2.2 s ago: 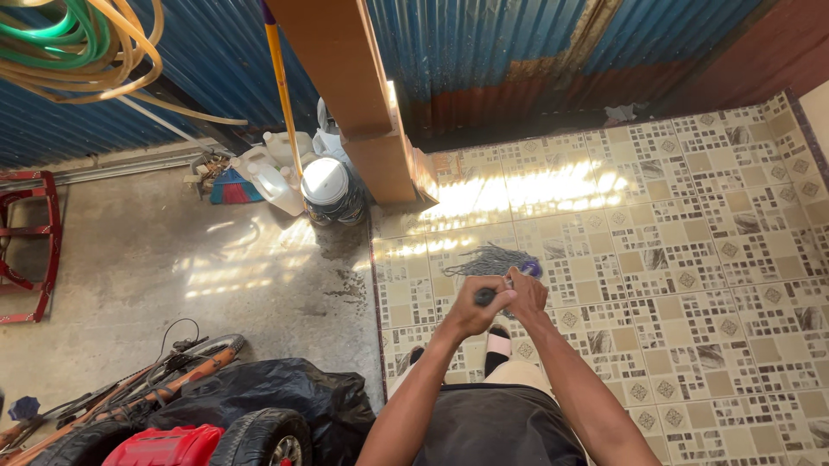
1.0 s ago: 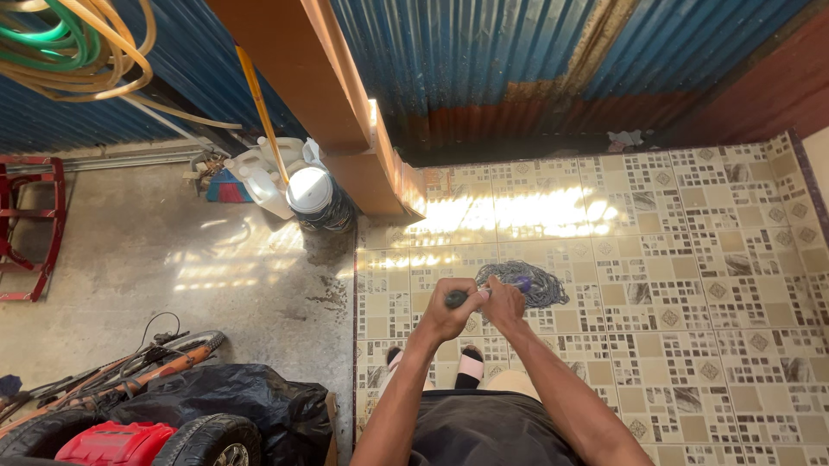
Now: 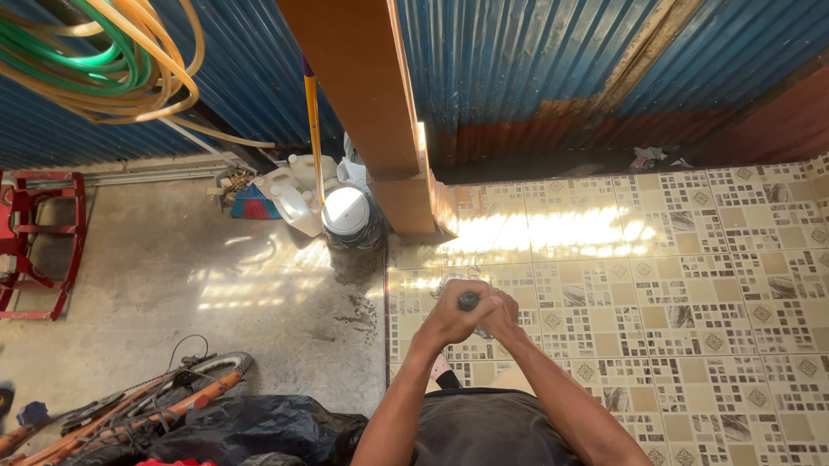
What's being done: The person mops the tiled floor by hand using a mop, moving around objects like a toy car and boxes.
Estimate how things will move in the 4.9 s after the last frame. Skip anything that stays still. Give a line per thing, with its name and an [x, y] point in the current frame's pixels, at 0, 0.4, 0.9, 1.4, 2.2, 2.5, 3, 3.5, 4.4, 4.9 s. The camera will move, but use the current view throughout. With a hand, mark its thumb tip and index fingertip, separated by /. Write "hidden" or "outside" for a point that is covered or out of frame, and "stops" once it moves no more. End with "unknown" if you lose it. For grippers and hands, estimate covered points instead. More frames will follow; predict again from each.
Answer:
string mop with gray head and purple hub: [469, 303] [421, 281] [549, 273] [485, 257] [580, 250] [471, 240] [445, 231] [393, 236] [492, 225] [591, 300]
left hand: [497, 300]/[482, 314] [499, 312]/[481, 325] [519, 281]/[507, 295] [580, 271]/[563, 282] [554, 242]/[538, 260] [531, 237]/[513, 251] [477, 229]/[472, 247] [461, 242]/[441, 255] [538, 248]/[511, 255] [601, 255]/[572, 261]
right hand: [466, 303]/[480, 309] [438, 295]/[444, 297] [509, 289]/[519, 284] [494, 269]/[500, 269] [530, 265]/[537, 264] [485, 247]/[479, 251] [445, 252]/[451, 255] [415, 253]/[419, 253] [484, 250]/[490, 257] [550, 296]/[554, 301]

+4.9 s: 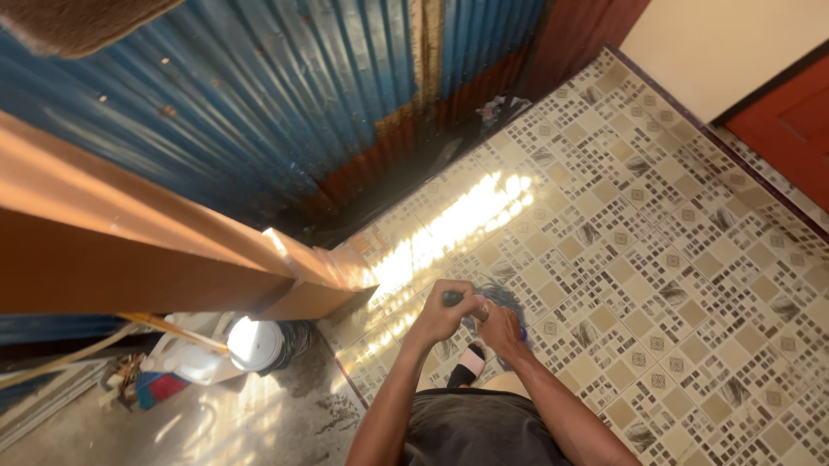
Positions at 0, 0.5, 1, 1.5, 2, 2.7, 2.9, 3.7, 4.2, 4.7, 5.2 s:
string mop with gray head and purple hub: [505, 315] [444, 264] [460, 264] [352, 204] [388, 238] [398, 221] [468, 258] [530, 268] [577, 327] [463, 189] [508, 212]
left hand: [483, 296]/[464, 314] [524, 305]/[497, 317] [448, 242]/[424, 253] [411, 243]/[390, 246] [394, 221]/[378, 231] [442, 234]/[420, 234] [488, 259]/[467, 257] [578, 340]/[554, 327] [552, 301]/[528, 290] [526, 229]/[505, 223] [476, 170]/[452, 173]
right hand: [476, 316]/[482, 316] [450, 282]/[453, 283] [439, 275]/[440, 273] [380, 251]/[377, 250] [406, 266]/[408, 267] [414, 242]/[418, 244] [463, 278]/[467, 279] [521, 289]/[515, 293] [526, 308]/[534, 311] [474, 230]/[476, 239] [475, 222]/[481, 224]

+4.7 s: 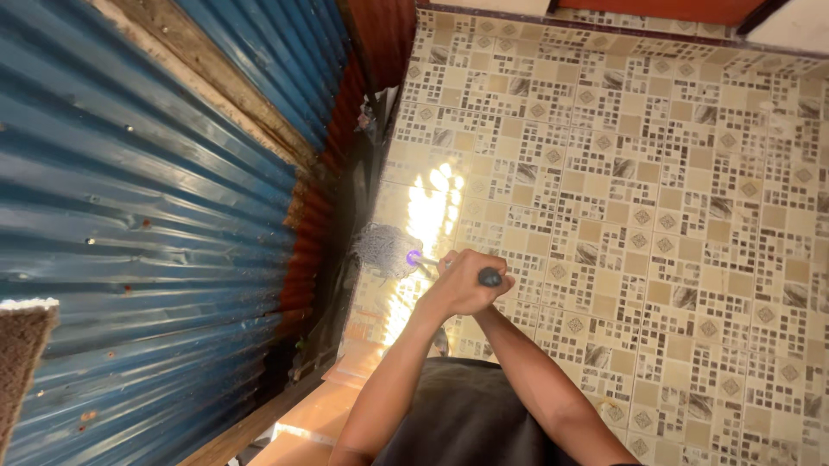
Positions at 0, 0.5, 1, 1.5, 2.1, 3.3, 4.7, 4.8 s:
string mop with gray head and purple hub: [418, 260] [471, 248] [400, 225] [580, 240] [549, 196] [445, 161] [568, 151] [553, 134]
left hand: [511, 281]/[488, 288] [425, 257]/[405, 274] [471, 243]/[455, 251] [559, 235]/[530, 243] [647, 224]/[624, 230] [497, 169]/[473, 178] [555, 126]/[531, 137] [575, 120]/[551, 126]
right hand: [450, 272]/[457, 278] [444, 260]/[450, 258] [439, 245]/[432, 252] [531, 248]/[542, 250] [548, 225]/[547, 226] [448, 195]/[454, 199] [524, 178]/[535, 178] [524, 166]/[528, 168]

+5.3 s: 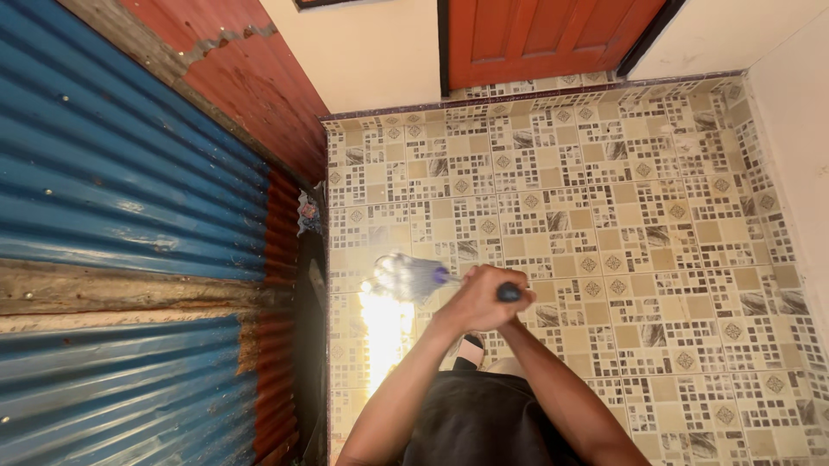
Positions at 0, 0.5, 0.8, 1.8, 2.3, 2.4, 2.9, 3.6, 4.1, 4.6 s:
string mop with gray head and purple hub: [442, 276] [508, 270] [379, 262] [316, 239] [425, 209] [468, 207] [415, 181] [502, 178] [333, 172] [404, 159]
left hand: [528, 301]/[514, 307] [474, 279]/[451, 292] [448, 272]/[431, 284] [357, 242]/[340, 254] [415, 211]/[394, 221] [424, 203]/[408, 216] [491, 187]/[481, 196] [456, 176]/[436, 186] [404, 170]/[392, 177] [348, 146]/[331, 160]
right hand: [464, 281]/[465, 283] [469, 280]/[473, 277] [406, 274]/[409, 277] [348, 252]/[356, 255] [425, 236]/[434, 231] [446, 234]/[454, 228] [437, 204]/[440, 213] [468, 204]/[475, 203] [374, 191]/[372, 197] [396, 193]/[403, 191]

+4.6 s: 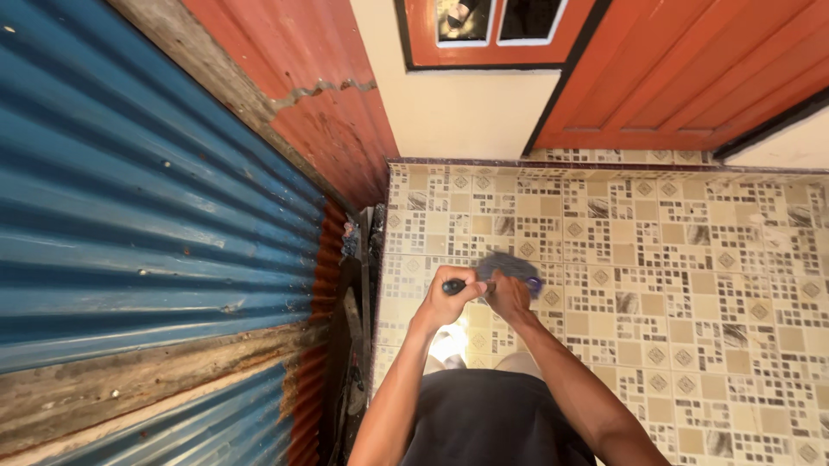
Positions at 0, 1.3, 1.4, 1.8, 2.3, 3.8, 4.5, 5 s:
string mop with gray head and purple hub: [518, 274] [591, 252] [569, 228] [547, 220] [597, 229] [441, 193] [588, 186] [575, 167]
left hand: [484, 284]/[462, 295] [577, 243]/[554, 254] [593, 241]/[570, 251] [641, 240]/[627, 250] [581, 223]/[564, 238] [512, 197]/[493, 203] [582, 166]/[557, 177] [629, 166]/[605, 176]
right hand: [486, 287]/[493, 285] [537, 261]/[545, 258] [524, 249]/[529, 250] [552, 233]/[542, 241] [543, 249]/[552, 246] [460, 218]/[457, 223] [535, 210]/[544, 203] [556, 197]/[565, 200]

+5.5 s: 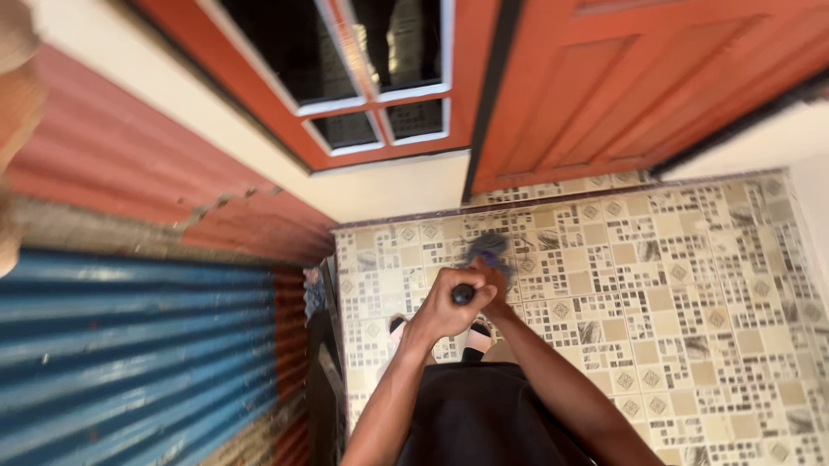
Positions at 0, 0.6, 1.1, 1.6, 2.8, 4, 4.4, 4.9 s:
string mop with gray head and purple hub: [487, 260] [372, 265] [383, 252] [378, 236] [540, 235] [574, 314] [586, 294] [606, 388]
left hand: [490, 291]/[467, 303] [420, 278]/[412, 292] [373, 277]/[353, 296] [417, 260]/[398, 268] [559, 252]/[532, 253] [563, 273]/[546, 260] [573, 290]/[558, 270] [600, 381]/[588, 363]
right hand: [458, 274]/[466, 273] [393, 276]/[396, 274] [364, 275]/[367, 267] [392, 253]/[403, 258] [509, 263]/[523, 255] [538, 301]/[546, 306] [543, 274]/[548, 282] [553, 354]/[564, 362]

